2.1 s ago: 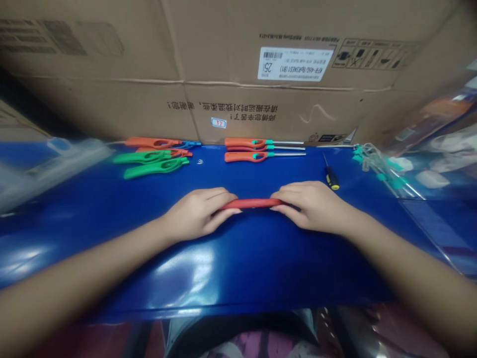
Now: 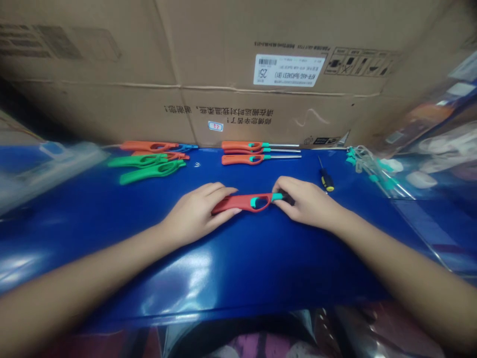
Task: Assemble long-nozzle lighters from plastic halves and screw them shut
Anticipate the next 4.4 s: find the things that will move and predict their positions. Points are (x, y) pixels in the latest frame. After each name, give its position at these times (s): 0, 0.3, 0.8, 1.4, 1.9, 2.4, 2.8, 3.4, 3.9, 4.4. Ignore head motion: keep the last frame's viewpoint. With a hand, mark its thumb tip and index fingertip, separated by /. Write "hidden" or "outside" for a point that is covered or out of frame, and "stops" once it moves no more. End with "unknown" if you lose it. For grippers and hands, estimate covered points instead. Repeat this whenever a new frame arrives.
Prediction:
red long-nozzle lighter: (250, 203) (252, 202) (253, 202) (257, 205) (250, 209) (244, 210) (244, 211) (247, 209) (250, 209) (259, 210)
black and yellow screwdriver: (326, 179) (326, 179) (325, 169) (325, 159) (240, 177) (205, 174) (205, 172) (214, 168) (229, 161) (261, 147)
tiny silver screw: hidden hidden hidden hidden hidden (185, 166) (185, 166) (185, 172) (192, 167) (223, 185)
left hand: (238, 211)/(238, 193) (232, 211)/(233, 199) (232, 210)/(235, 199) (232, 213)/(238, 201) (238, 220)/(242, 207) (233, 220)/(244, 205) (233, 220)/(244, 206) (235, 221)/(242, 207) (234, 220)/(241, 207) (241, 228)/(245, 208)
right hand: (275, 201)/(277, 198) (274, 200)/(277, 198) (302, 176)/(305, 164) (319, 165)/(321, 157) (243, 179)/(238, 177) (213, 180)/(207, 170) (213, 177)/(208, 169) (223, 172)/(218, 166) (237, 161)/(232, 160) (275, 124)/(268, 142)

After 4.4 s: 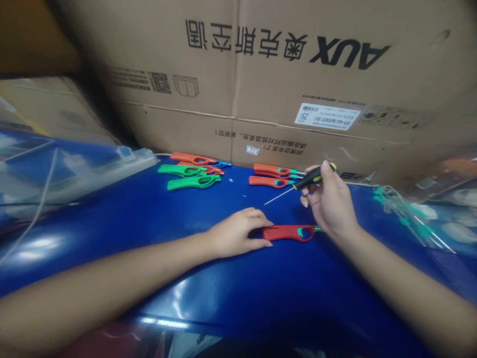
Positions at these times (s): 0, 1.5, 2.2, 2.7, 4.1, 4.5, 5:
black and yellow screwdriver: (309, 178) (315, 194) (316, 198) (319, 202) (312, 206) (308, 203) (305, 199)
tiny silver screw: (265, 204) (268, 214) (271, 217) (276, 223) (276, 231) stops
left hand: (272, 247)/(276, 229) (268, 219)/(270, 218) (268, 223)/(271, 222) (273, 232)/(275, 233) (273, 245)/(283, 231) stops
right hand: (321, 160)/(308, 173) (329, 181)/(316, 189) (327, 186)/(318, 193) (310, 213)/(322, 180) (300, 220)/(319, 191) (296, 223)/(311, 185) (300, 210)/(306, 176)

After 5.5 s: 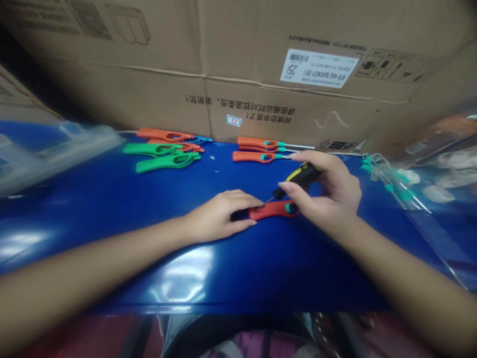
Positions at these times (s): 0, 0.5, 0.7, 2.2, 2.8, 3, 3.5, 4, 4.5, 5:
red long-nozzle lighter: (279, 209) (279, 209) (280, 209) (280, 209) (280, 209) (279, 209) (281, 210) (295, 210) stops
black and yellow screwdriver: (296, 180) (290, 179) (295, 186) (287, 188) (291, 183) (286, 178) (295, 185) (312, 182) (317, 185) (311, 183)
left hand: (256, 224)/(267, 208) (256, 223)/(267, 209) (256, 224)/(267, 209) (255, 223)/(266, 210) (256, 224)/(266, 209) (256, 223)/(266, 208) (259, 221)/(269, 209) (276, 217)/(284, 206) (277, 218)/(283, 207) (278, 220)/(284, 208)
right hand: (282, 186)/(289, 155) (299, 179)/(290, 141) (301, 181)/(297, 146) (295, 194)/(281, 160) (286, 190)/(281, 162) (296, 182)/(280, 151) (287, 189)/(275, 165) (322, 175)/(295, 152) (302, 188)/(297, 170) (314, 183)/(294, 153)

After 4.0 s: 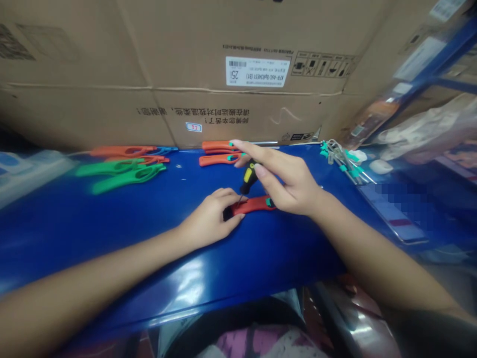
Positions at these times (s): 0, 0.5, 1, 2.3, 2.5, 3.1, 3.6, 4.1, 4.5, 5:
red long-nozzle lighter: (259, 204) (259, 205) (260, 204) (258, 205) (256, 206) (250, 208) (253, 205) (248, 206) (246, 207) (258, 202)
black and yellow screwdriver: (250, 177) (256, 179) (247, 178) (246, 179) (242, 181) (248, 184) (241, 181) (242, 181) (241, 179) (259, 163)
left hand: (243, 213)/(250, 202) (245, 215)/(249, 203) (245, 216)/(250, 204) (244, 217)/(250, 206) (244, 216)/(249, 208) (245, 217)/(245, 211) (245, 218)/(249, 204) (245, 216)/(245, 212) (245, 215)/(245, 211) (243, 215)/(248, 204)
right hand: (257, 169)/(230, 153) (244, 184)/(238, 168) (249, 178)/(229, 154) (242, 185)/(228, 163) (247, 181)/(223, 157) (238, 190)/(228, 174) (247, 179)/(225, 158) (246, 188)/(217, 159) (243, 185)/(218, 158) (249, 161)/(250, 143)

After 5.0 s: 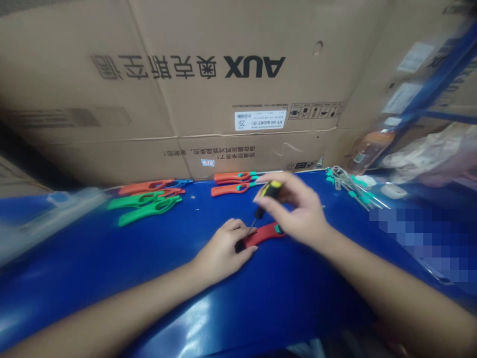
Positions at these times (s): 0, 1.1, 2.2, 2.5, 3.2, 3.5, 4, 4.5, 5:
red long-nozzle lighter: (268, 232) (235, 185) stops
black and yellow screwdriver: (266, 199) hidden (330, 197) stops
green plastic lighter half: (148, 211) (148, 211) (169, 203) (165, 205) (220, 238) (241, 248) (238, 224) (243, 227) (241, 228)
green plastic lighter half: hidden hidden hidden hidden (224, 234) (226, 225) (241, 217) (246, 207) (246, 242)
left hand: (254, 246)/(259, 234) (227, 193)/(218, 194) (183, 207)/(179, 202) (171, 211)/(167, 211) (222, 247)/(222, 247) (231, 257)/(247, 249) (228, 236)/(229, 214) (223, 233)/(229, 229) (224, 235)/(231, 231)
right hand: (258, 197)/(258, 181) (311, 193)/(309, 184) (275, 218)/(283, 223) (272, 218)/(282, 222) (261, 229)/(260, 225) (251, 257)/(246, 252) (264, 237)/(262, 236) (264, 214)/(272, 214) (264, 227)/(272, 233)

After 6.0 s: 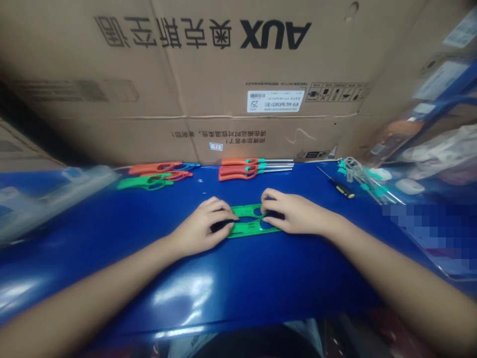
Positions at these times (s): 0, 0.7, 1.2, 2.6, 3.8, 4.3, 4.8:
green plastic lighter half: (251, 229) (251, 229) (249, 226) (249, 223) (240, 221) stops
left hand: (232, 224)/(240, 221) (228, 229)/(243, 224) (229, 224)/(240, 220) (235, 231)/(240, 221) (231, 226)/(232, 213) (228, 218)/(234, 211) (230, 220)/(235, 214)

